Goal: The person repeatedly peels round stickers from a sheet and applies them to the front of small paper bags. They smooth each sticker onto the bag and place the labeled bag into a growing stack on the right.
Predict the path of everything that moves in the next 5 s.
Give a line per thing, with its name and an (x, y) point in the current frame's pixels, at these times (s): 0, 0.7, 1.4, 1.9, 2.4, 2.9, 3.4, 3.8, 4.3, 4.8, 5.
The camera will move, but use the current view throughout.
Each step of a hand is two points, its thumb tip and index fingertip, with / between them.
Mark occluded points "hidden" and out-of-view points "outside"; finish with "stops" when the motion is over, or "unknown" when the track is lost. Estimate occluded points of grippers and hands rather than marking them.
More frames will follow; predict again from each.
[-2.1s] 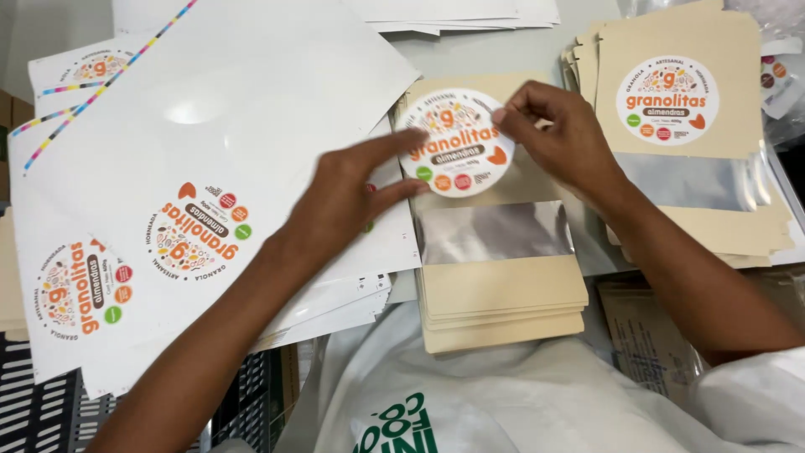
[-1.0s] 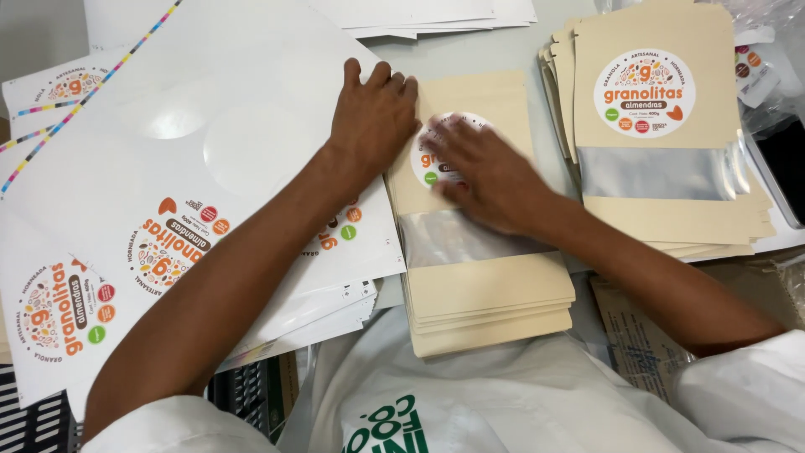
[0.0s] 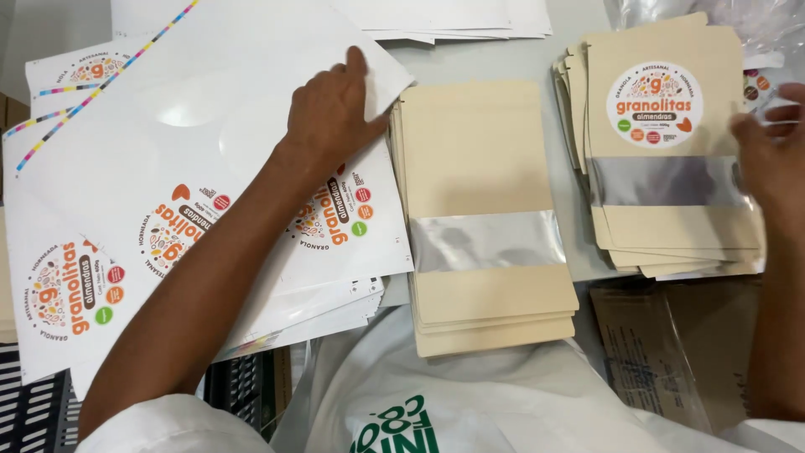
round granolitas sticker: (185, 232) (345, 121) (226, 16) (413, 93) (479, 166) (469, 158) (471, 158) (528, 91) (665, 98) stops
round granolitas sticker: (331, 208) (331, 208) (331, 208) (331, 208) (331, 208) (331, 208) (331, 208) (331, 208) (331, 208) (331, 170) (334, 189)
round granolitas sticker: hidden (199, 240) (199, 240) (199, 240) (199, 240) (199, 240) (199, 240) (199, 240) (199, 240) (216, 222) (222, 235)
round granolitas sticker: (76, 288) (76, 288) (76, 288) (76, 288) (76, 288) (76, 288) (76, 288) (76, 288) (76, 288) (98, 276) (100, 281)
tan paper bag with window: (484, 199) (484, 199) (484, 199) (484, 199) (484, 199) (484, 199) (484, 199) (543, 147) (674, 136) stops
white sticker sheet: (214, 141) (393, 64) (390, 28) (386, 21) (386, 21) (386, 21) (386, 21) hidden hidden hidden hidden
white sticker sheet: (63, 267) (63, 267) (63, 267) (63, 267) (63, 267) (63, 267) (63, 267) (63, 267) (63, 267) (203, 177) (208, 193)
left hand: (388, 123)/(355, 72) (409, 141)/(377, 130) outside/(144, 18) (378, 141)/(369, 70) (432, 141)/(418, 157) (430, 132)/(417, 125) (424, 115)/(414, 83) (404, 68)/(386, 71) (401, 158)/(369, 178) (387, 194)/(370, 162) (371, 198)/(373, 210)
right hand: (731, 117)/(765, 93) (415, 130)/(405, 149) (408, 55)/(406, 73) (443, 64)/(459, 81) (515, 131)/(521, 151) (501, 129)/(524, 139) (477, 242)/(464, 189) (611, 137)/(643, 146) (636, 113)/(636, 113) (385, 189)/(377, 191) (380, 188)/(379, 197)

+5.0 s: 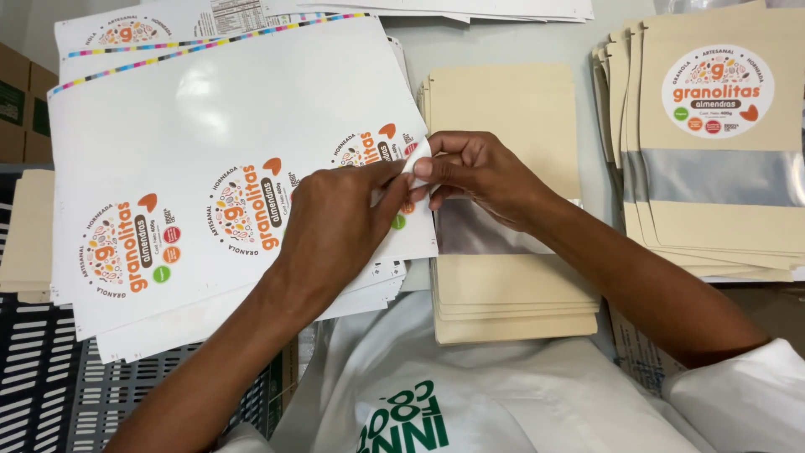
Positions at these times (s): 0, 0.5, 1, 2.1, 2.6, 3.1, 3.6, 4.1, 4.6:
round granolitas sticker: (375, 164) (279, 104) (496, 149) (512, 142) (532, 102) (709, 82) (721, 79) stops
round granolitas sticker: (253, 206) (243, 199) (245, 198) (245, 198) (245, 198) (245, 198) (300, 161) (335, 132) (212, 67)
round granolitas sticker: (130, 245) (122, 244) (123, 236) (123, 236) (123, 236) (123, 236) (188, 232) (233, 215) (229, 183)
tan paper bag with window: (507, 185) (507, 185) (507, 185) (507, 185) (529, 148) (713, 125) (750, 114) stops
white sticker sheet: (239, 164) (236, 148) (235, 153) (235, 153) (235, 153) (235, 153) (276, 122) (305, 99) (278, 58)
left hand: (406, 177)/(405, 190) (216, 72)/(232, 79) (447, 177)/(459, 139) (452, 106)/(435, 83) (459, 20)/(445, 4) (461, 174)/(426, 167) (522, 45)/(462, 57) (383, 143)/(363, 125) (148, 69)/(171, 78)
right hand: (415, 168)/(411, 178) (417, 187)/(431, 201) (533, 116)/(528, 142) (469, 198)/(458, 144) (597, 155)/(613, 158) (746, 99)/(777, 71) (442, 187)/(425, 183) (395, 125)/(404, 155) (387, 75)/(403, 92)

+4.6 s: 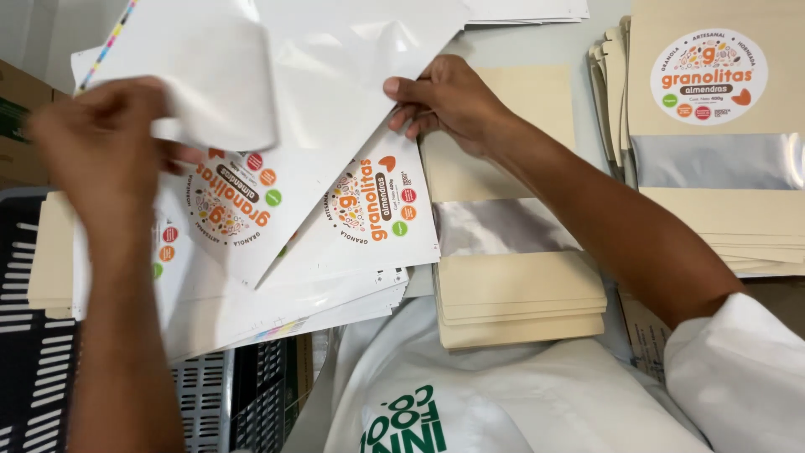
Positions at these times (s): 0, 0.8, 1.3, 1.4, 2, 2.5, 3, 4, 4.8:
round granolitas sticker: (214, 88) (499, 148) (494, 143) (495, 143) (497, 144) (591, 72) (691, 83) stops
round granolitas sticker: (234, 198) (233, 178) (233, 178) (233, 178) (233, 178) (233, 178) (252, 182) (347, 33) (442, 85)
tan paper bag with window: (503, 186) (503, 186) (503, 186) (503, 186) (503, 186) (602, 129) (702, 123) stops
white sticker sheet: (277, 76) (259, 86) (259, 86) (259, 86) (259, 86) (259, 86) (273, 77) (459, 29) (426, 7)
left hand: (154, 95)/(175, 102) (462, 181)/(471, 148) (468, 175)/(453, 161) (453, 145)/(446, 147) (455, 108)/(435, 81) (437, 46)/(412, 12) (393, 54)/(414, 22) (324, 42)/(333, 58) (409, 108)/(386, 43)
right hand: (382, 87)/(398, 102) (534, 112)/(552, 135) (520, 109)/(542, 114) (514, 116)/(536, 103) (528, 220)/(537, 161) (688, 110)/(716, 96) (553, 132)/(550, 117) (430, 72)/(431, 87) (499, 53)/(504, 81)

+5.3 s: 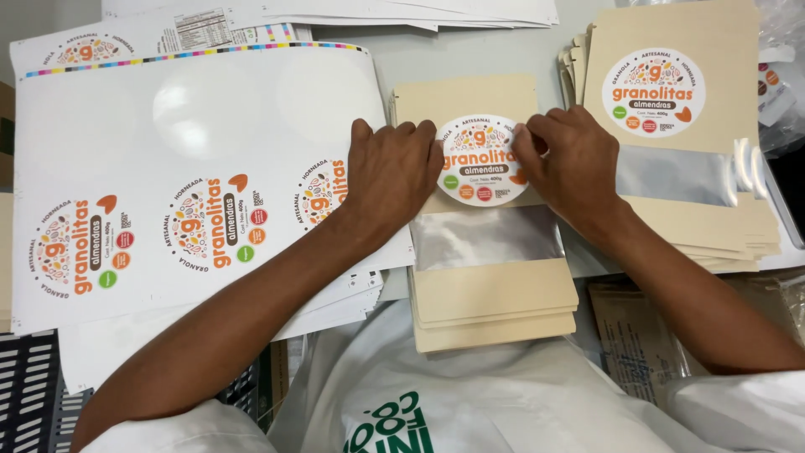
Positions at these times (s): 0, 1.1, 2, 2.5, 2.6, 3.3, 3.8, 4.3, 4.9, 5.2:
round granolitas sticker: (482, 160) (481, 150) (659, 103) (659, 103) (659, 103) (659, 103) (659, 103) (659, 103) (659, 103) hidden
round granolitas sticker: (337, 200) (337, 200) (337, 200) (352, 195) (352, 197) (436, 142) (480, 151) (471, 153) (496, 127) (672, 67)
round granolitas sticker: (216, 224) (216, 224) (216, 224) (234, 224) (231, 226) (239, 223) stops
round granolitas sticker: (84, 247) (84, 247) (84, 247) (103, 250) (99, 249) (113, 263) stops
tan paper bag with window: (482, 196) (488, 189) (671, 140) (671, 140) (671, 140) (671, 140) (671, 140) (671, 140) (671, 140) hidden
tan paper bag with window: hidden hidden (483, 193) (483, 193) (483, 193) (483, 193) (483, 193) (483, 193) (499, 166) (678, 111)
left hand: (437, 143)/(424, 155) (435, 98)/(428, 72) (401, 274)/(394, 233) (393, 230)/(385, 212) (383, 228)/(382, 218) (381, 182)/(384, 114) (437, 174)/(455, 139) (424, 123)/(412, 116) (441, 53)/(420, 42) (452, 175)/(408, 177)
right hand: (521, 124)/(533, 150) (539, 212)/(552, 155) (474, 167)/(472, 171) (392, 213)/(379, 212) (389, 214)/(378, 214) (521, 118)/(489, 173) (512, 121)/(526, 141) (479, 145)/(486, 121) (556, 172)/(576, 162) (753, 97)/(771, 91)

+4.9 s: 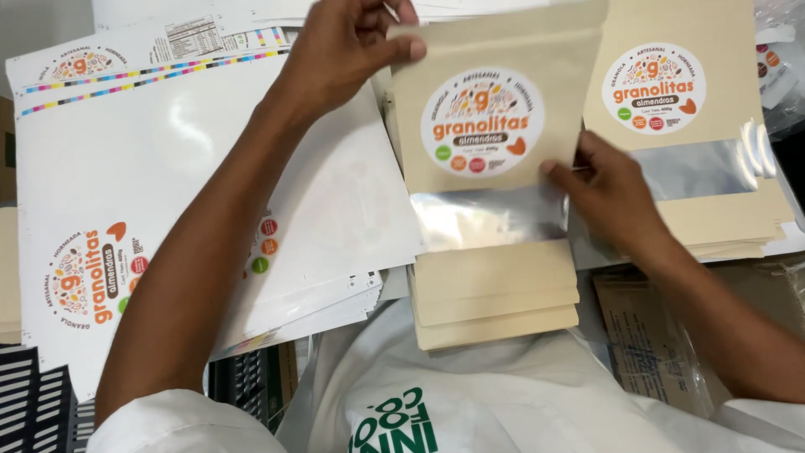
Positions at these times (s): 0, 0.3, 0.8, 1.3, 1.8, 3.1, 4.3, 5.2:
round granolitas sticker: (482, 122) (666, 53) (655, 79) (655, 79) (655, 79) (655, 79) hidden hidden
round granolitas sticker: (233, 234) (233, 234) (292, 202) (308, 166) (147, 100) (454, 159) (643, 52) (656, 82)
round granolitas sticker: (96, 276) (96, 276) (175, 268) (214, 258) (190, 215) (197, 187) (197, 187) (331, 92)
tan paper bag with window: (488, 161) (674, 98) (665, 119) (665, 119) (665, 119) (665, 119) hidden hidden
tan paper bag with window: hidden (474, 196) (474, 196) (474, 196) (474, 196) (474, 196) (648, 111) (663, 122)
white sticker sheet: (211, 191) (211, 191) (273, 156) (289, 133) (228, 97) (218, 97) (218, 97) (363, 54)
left hand: (425, 49)/(403, 39) (441, 172)/(398, 176) (491, 48)/(436, 68) (367, 172)/(347, 177) (68, 95)/(82, 115) (432, 194)/(430, 175) (382, 94)/(327, 35) (395, 109)/(352, 109)
right hand: (548, 165)/(568, 154) (749, 80)/(768, 73) (433, 223)/(424, 213) (373, 161)/(376, 194) (347, 102)/(364, 120) (489, 136)/(516, 154) (726, 91)/(743, 80) (400, 111)/(387, 127)

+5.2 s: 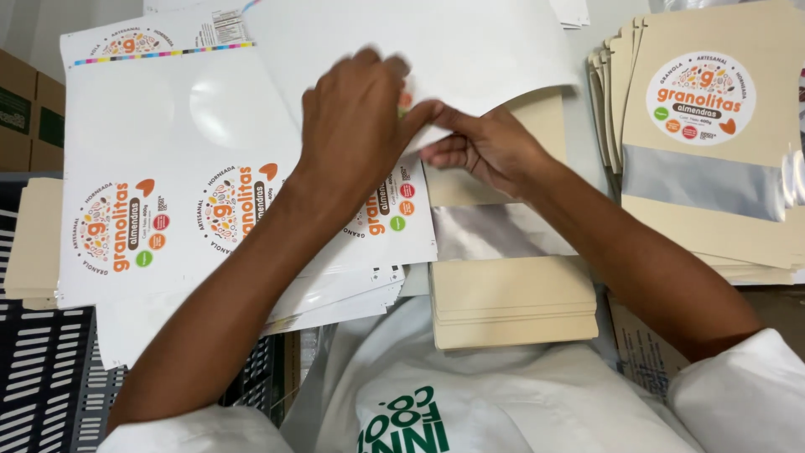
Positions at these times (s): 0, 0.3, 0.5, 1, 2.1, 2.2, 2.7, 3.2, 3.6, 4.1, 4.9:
round granolitas sticker: (375, 88) (376, 72) (318, 34) (446, 105) (488, 151) (487, 151) (511, 134) (696, 93) stops
round granolitas sticker: (372, 195) (372, 195) (372, 195) (372, 195) (372, 195) (372, 195) (372, 195) (372, 195) (391, 155) (379, 181) (493, 164)
tan paper bag with window: (503, 190) (503, 190) (503, 190) (503, 190) (503, 190) (503, 190) (513, 172) (703, 133) stops
white sticker sheet: (409, 53) (434, 47) (425, 40) (422, 22) (422, 22) (422, 22) hidden hidden hidden hidden hidden
white sticker sheet: (241, 170) (241, 170) (241, 170) (241, 170) (241, 170) (241, 170) (241, 170) (241, 170) (262, 153) (253, 168) (245, 191)
left hand: (437, 108)/(395, 105) (397, 77)/(392, 110) (300, 15)/(310, 31) (405, 137)/(404, 84) (444, 140)/(439, 134) (439, 119)/(433, 111) (456, 70)/(449, 42) (468, 195)/(424, 190) (483, 119)/(456, 122) (404, 195)/(405, 195) (445, 195)/(460, 144)
right hand: (440, 111)/(423, 126) (433, 98)/(424, 108) (439, 75)/(438, 90) (486, 46)/(463, 92) (502, 142)/(506, 107) (476, 168)/(469, 127) (555, 194)/(581, 165) (766, 110)/outside (444, 182)/(437, 185) (420, 195)/(410, 193) (532, 134)/(542, 168)

